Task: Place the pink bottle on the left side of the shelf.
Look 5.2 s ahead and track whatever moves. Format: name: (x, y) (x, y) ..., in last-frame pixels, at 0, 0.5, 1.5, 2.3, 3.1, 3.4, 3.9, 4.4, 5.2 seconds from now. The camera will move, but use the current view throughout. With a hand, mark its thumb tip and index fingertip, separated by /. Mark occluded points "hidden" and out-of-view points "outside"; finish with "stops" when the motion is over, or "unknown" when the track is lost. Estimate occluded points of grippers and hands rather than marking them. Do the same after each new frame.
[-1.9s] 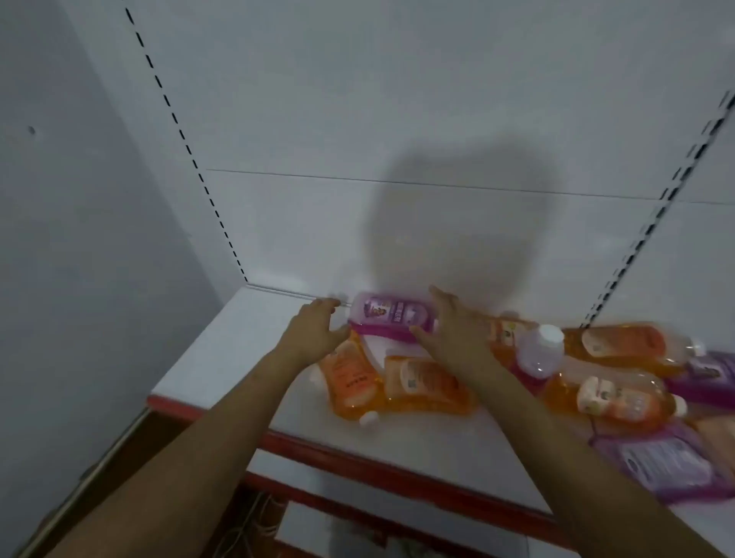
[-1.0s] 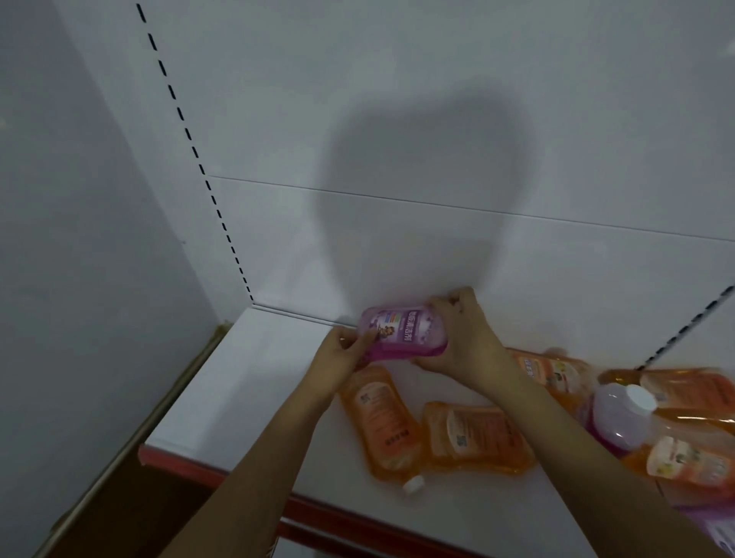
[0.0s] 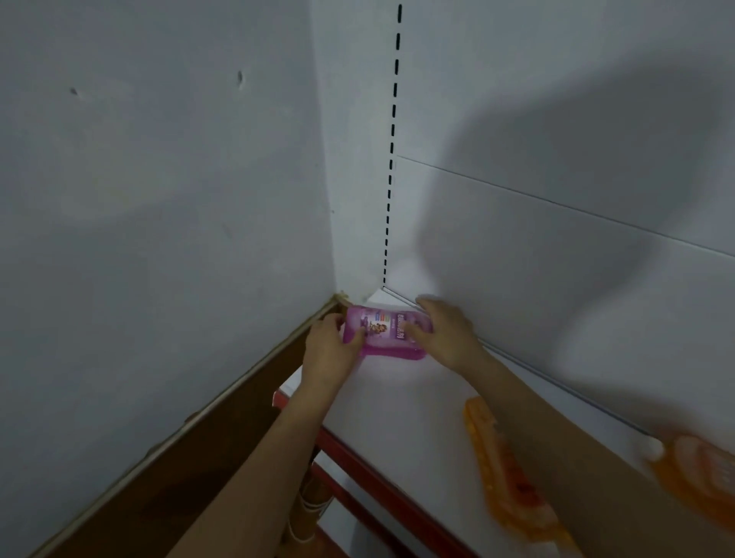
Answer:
pink cleaner bottle: outside outside outside (386, 356) (364, 363) stops
left hand: (363, 327)/(349, 320) (590, 451)/(584, 394) outside (410, 380)/(389, 362) outside/(611, 531) outside outside outside outside
right hand: (401, 324)/(415, 308) (622, 298)/(642, 265) outside (394, 329)/(400, 321) (589, 363)/(598, 327) outside outside outside outside/(665, 546)

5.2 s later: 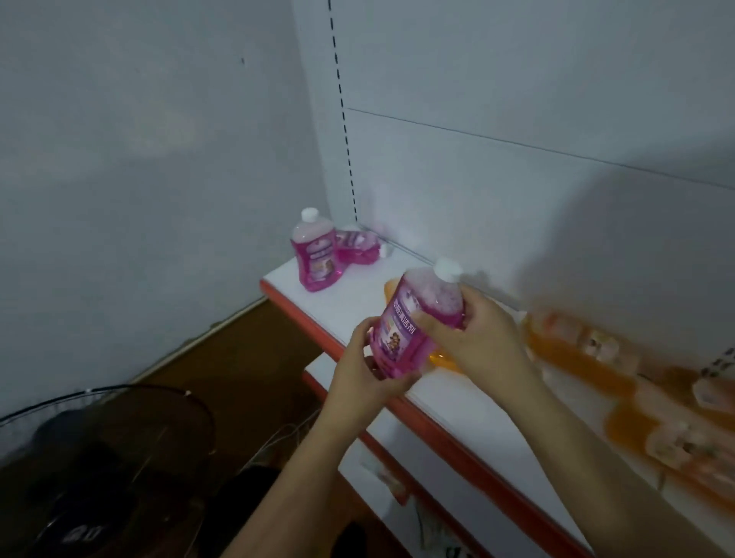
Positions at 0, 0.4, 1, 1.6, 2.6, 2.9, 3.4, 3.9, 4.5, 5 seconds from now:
pink cleaner bottle: (416, 322) (358, 247) (367, 247) stops
pink cleaner bottle: outside outside outside outside outside outside outside (558, 347) (341, 279) (338, 269)
left hand: (426, 374)/(393, 320) (354, 281)/(344, 254) (346, 281)/(354, 267) (568, 406)/(597, 378) outside outside outside (542, 388)/(537, 345) (333, 291)/(328, 272) (333, 281)/(323, 278)
right hand: (413, 316)/(428, 296) (351, 234)/(365, 224) (353, 229)/(380, 205) (644, 277)/(686, 255) outside outside outside (631, 337)/(622, 302) (319, 263)/(339, 236) (348, 222)/(361, 216)

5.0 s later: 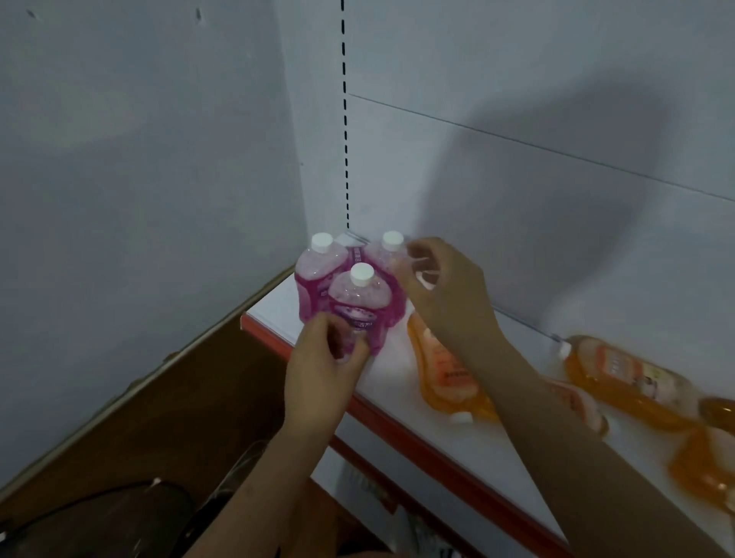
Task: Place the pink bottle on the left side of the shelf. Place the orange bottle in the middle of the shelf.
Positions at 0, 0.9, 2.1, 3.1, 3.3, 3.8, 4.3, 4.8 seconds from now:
pink cleaner bottle: outside outside outside (686, 507) (527, 417) (467, 271) (442, 274) (442, 274)
left hand: (369, 336)/(355, 334) outside outside outside/(671, 526) (538, 494)/(501, 430) (457, 323)/(443, 285) (422, 356)/(431, 316) (425, 382)/(434, 367)
right hand: (392, 263)/(403, 251) outside outside outside (618, 395)/(598, 397) (496, 215)/(496, 221) (451, 252)/(485, 228) (408, 339)/(441, 311)

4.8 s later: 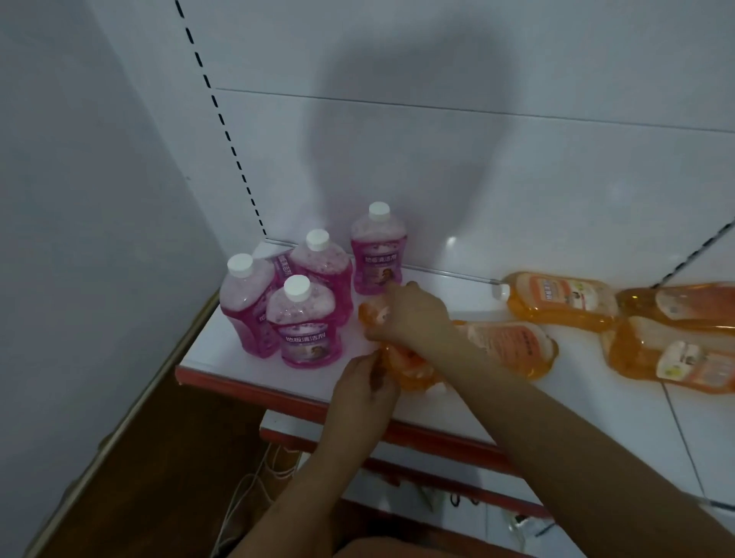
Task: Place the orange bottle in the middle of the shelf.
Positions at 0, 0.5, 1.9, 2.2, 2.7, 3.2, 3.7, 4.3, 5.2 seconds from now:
pink cleaner bottle: outside outside outside outside outside outside outside (435, 336) (384, 287)
orange cleaner bottle: (402, 351) (446, 322) outside outside stops
left hand: (394, 370)/(398, 352) (429, 339)/(426, 328) outside outside outside outside outside (423, 387)/(411, 372) (447, 372)/(428, 327)
right hand: (364, 333)/(386, 293) (486, 274)/(502, 293) outside outside outside outside outside (474, 311)/(482, 282) (490, 303)/(485, 285)

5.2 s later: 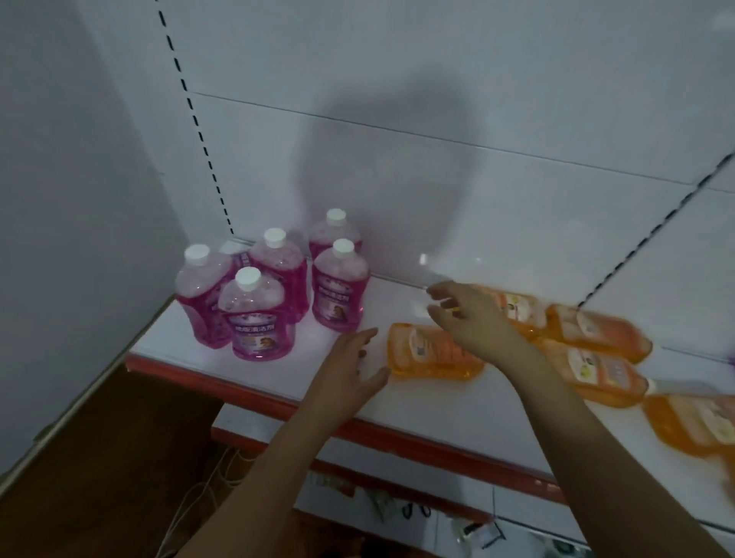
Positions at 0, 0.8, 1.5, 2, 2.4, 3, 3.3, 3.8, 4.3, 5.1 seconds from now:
orange cleaner bottle: (434, 352) (474, 341) outside outside outside outside stops
orange cleaner bottle: (512, 311) (512, 311) (512, 311) (512, 311) (512, 311) (515, 311) (490, 309) (556, 295) (716, 362) (734, 371)
orange cleaner bottle: (595, 373) (595, 373) (595, 373) (595, 373) (595, 373) (595, 373) (595, 373) (595, 373) (595, 373) (615, 389)
left hand: (388, 367)/(376, 326) (447, 368)/(436, 310) outside outside outside (504, 327)/(470, 316) (487, 290)/(477, 303) (544, 283)/(536, 284) (720, 365)/(703, 350) (612, 371)/(557, 349)
right hand: (428, 305)/(427, 289) (524, 326)/(520, 321) outside outside outside (562, 328)/(554, 304) (521, 337)/(529, 304) (587, 329)/(592, 270) outside (688, 388)/(673, 352)

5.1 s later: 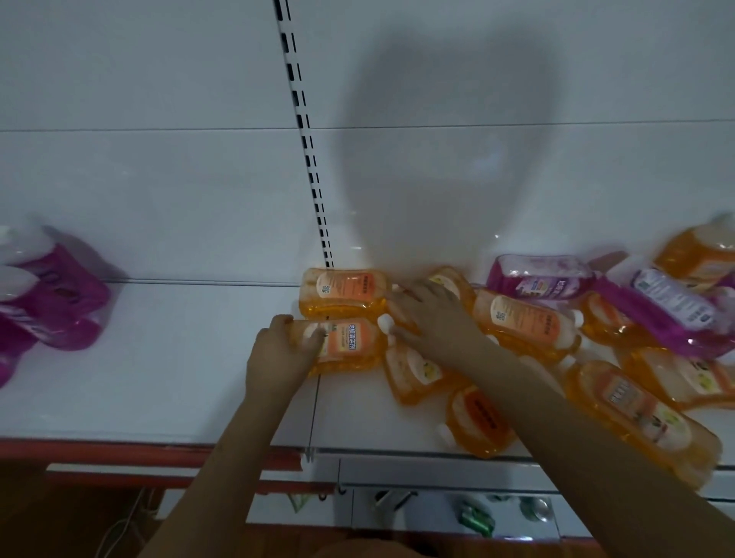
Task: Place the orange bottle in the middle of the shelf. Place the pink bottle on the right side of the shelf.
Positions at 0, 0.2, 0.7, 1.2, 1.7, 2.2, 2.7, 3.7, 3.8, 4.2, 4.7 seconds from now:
pink cleaner bottle: (668, 305) (668, 305) (668, 305) (668, 305) (668, 305) (668, 305) (668, 305) (636, 308) (638, 309) (556, 294) (235, 373)
orange cleaner bottle: (339, 343) (339, 345) (303, 359) (361, 368) (362, 376) stops
orange cleaner bottle: (345, 291) (345, 291) (345, 291) (341, 291) (336, 286) (394, 278) (414, 275) stops
left hand: (324, 327)/(290, 317) (338, 374)/(315, 325) (307, 391)/(267, 352) (343, 355)/(320, 341) (317, 284)/(316, 289) (377, 299)/(374, 296) (416, 288)/(407, 263) (644, 286)/(637, 295) (647, 292)/(634, 296) (561, 296)/(551, 296) (183, 415)/(202, 408)
right hand: (392, 326)/(390, 293) (399, 324)/(389, 291) (327, 378)/(315, 314) (377, 308)/(367, 280) (354, 316)/(361, 270) (412, 290)/(414, 248) (461, 265)/(472, 233) (672, 344)/(681, 281) (683, 348)/(686, 277) (633, 272)/(606, 270) (251, 334)/(261, 314)

